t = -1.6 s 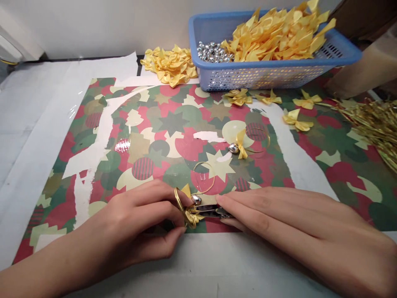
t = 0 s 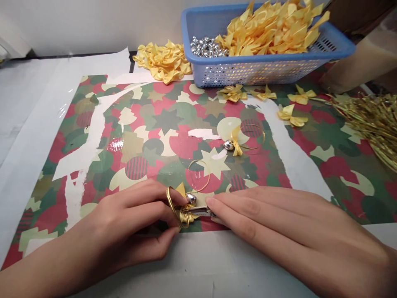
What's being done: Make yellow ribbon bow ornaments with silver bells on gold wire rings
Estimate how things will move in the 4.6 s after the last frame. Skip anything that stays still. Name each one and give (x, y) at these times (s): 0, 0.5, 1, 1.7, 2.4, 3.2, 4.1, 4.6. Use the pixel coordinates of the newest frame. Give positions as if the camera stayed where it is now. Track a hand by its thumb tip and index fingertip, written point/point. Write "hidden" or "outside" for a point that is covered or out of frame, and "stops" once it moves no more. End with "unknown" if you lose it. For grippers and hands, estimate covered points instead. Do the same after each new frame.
metal thread snips: (202, 213) (201, 212) (228, 177) (222, 178) (224, 169) (227, 157) stops
yellow bow ornament with bell and ring: (188, 201) (188, 201) (188, 202) (174, 208) (135, 266) (309, 89) (254, 110) (255, 110)
yellow bow ornament with bell and ring: (236, 142) (236, 142) (236, 142) (236, 142) (236, 142) (236, 142) (236, 142) (215, 133)
piece of gold wire: (171, 201) (170, 201) (170, 202) (71, 160) hidden hidden (55, 184) (55, 184)
left hand: (170, 217)/(176, 233) (169, 218)/(169, 234) (167, 219)/(168, 233) unknown
right hand: (242, 224)/(203, 212) (243, 226)/(205, 215) (262, 192)/(234, 178) (217, 196)/(201, 187) (108, 224)/(124, 227) (306, 23)/(306, 10) (269, 78)/(270, 69) unknown

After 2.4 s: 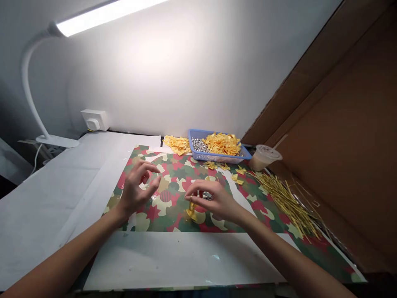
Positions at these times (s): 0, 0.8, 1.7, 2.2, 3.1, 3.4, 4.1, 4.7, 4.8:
yellow bow ornament with bell and ring: (192, 212) (239, 169) (228, 173) (228, 173) (228, 174) (225, 172) (227, 174) (222, 175) (219, 177)
yellow bow ornament with bell and ring: (212, 182) (212, 182) (212, 182) (211, 180) (207, 175) stops
left hand: (157, 176)/(158, 177) (154, 173)/(154, 172) (147, 165)/(146, 162) (209, 180)/(206, 173) (209, 177)/(205, 172) (205, 174)/(202, 168) unknown
right hand: (186, 196)/(186, 202) (232, 154)/(233, 149) (230, 162)/(231, 158) unknown

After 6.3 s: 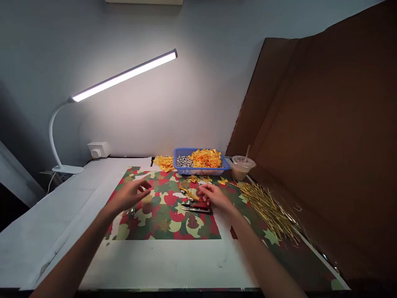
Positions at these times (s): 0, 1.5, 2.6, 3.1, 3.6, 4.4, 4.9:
piece of gold wire: (130, 209) (167, 207) (179, 203) (177, 206) (176, 206) (175, 202) (177, 203)
left hand: (153, 190)/(150, 191) (168, 201)/(162, 206) (180, 203)/(178, 203) (177, 203)/(180, 206) (174, 202)/(171, 206) (170, 199)/(171, 201) (173, 198)/(172, 200)
right hand: (198, 185)/(197, 183) (167, 215)/(164, 212) (179, 200)/(184, 205) (174, 202)/(177, 207) stops

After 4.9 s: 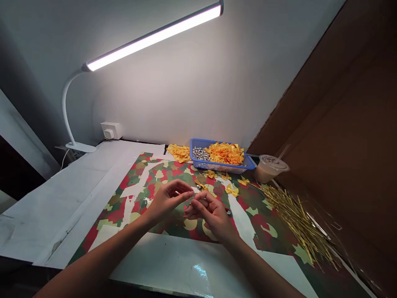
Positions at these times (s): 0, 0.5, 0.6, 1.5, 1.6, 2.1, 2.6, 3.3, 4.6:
piece of gold wire: (194, 196) (193, 198) (193, 198) (193, 202) (193, 202) (194, 205) (193, 208) (193, 212) (196, 204)
left hand: (194, 192)/(191, 194) (195, 192)/(187, 201) (196, 195)/(187, 202) (196, 199)/(193, 207) (197, 199)/(192, 208) (196, 200)/(187, 202) (194, 206)/(193, 214) (193, 214)/(189, 217) (191, 198)/(191, 195)
right hand: (194, 200)/(194, 203) (194, 201)/(192, 203) (195, 201)/(191, 202) (196, 201)/(195, 203) (196, 200)/(196, 204) (194, 204)/(196, 207) (193, 210)/(198, 214) (191, 216)/(197, 212) (196, 202)/(200, 207)

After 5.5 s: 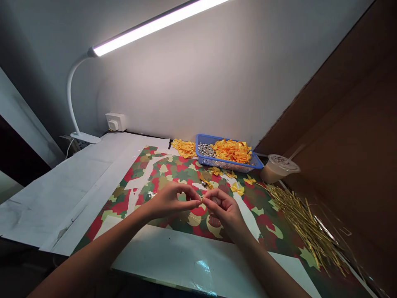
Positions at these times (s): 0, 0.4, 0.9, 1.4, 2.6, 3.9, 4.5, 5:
left hand: (202, 203)/(200, 206) (202, 203)/(201, 205) (203, 204)/(201, 205) (202, 205)/(201, 207) (208, 202)/(194, 193) (203, 200)/(193, 186) (208, 202)/(194, 192) (205, 199)/(192, 190)

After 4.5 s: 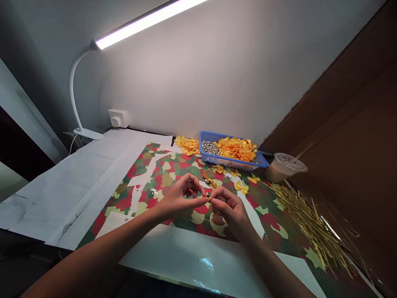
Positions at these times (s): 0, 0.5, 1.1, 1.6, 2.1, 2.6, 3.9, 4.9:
left hand: (213, 200)/(198, 189) (209, 197)/(196, 187) (208, 197)/(195, 186) (208, 198)/(195, 187) (208, 196)/(195, 187) (209, 192)/(194, 185) (210, 196)/(194, 185) (210, 195)/(200, 188)

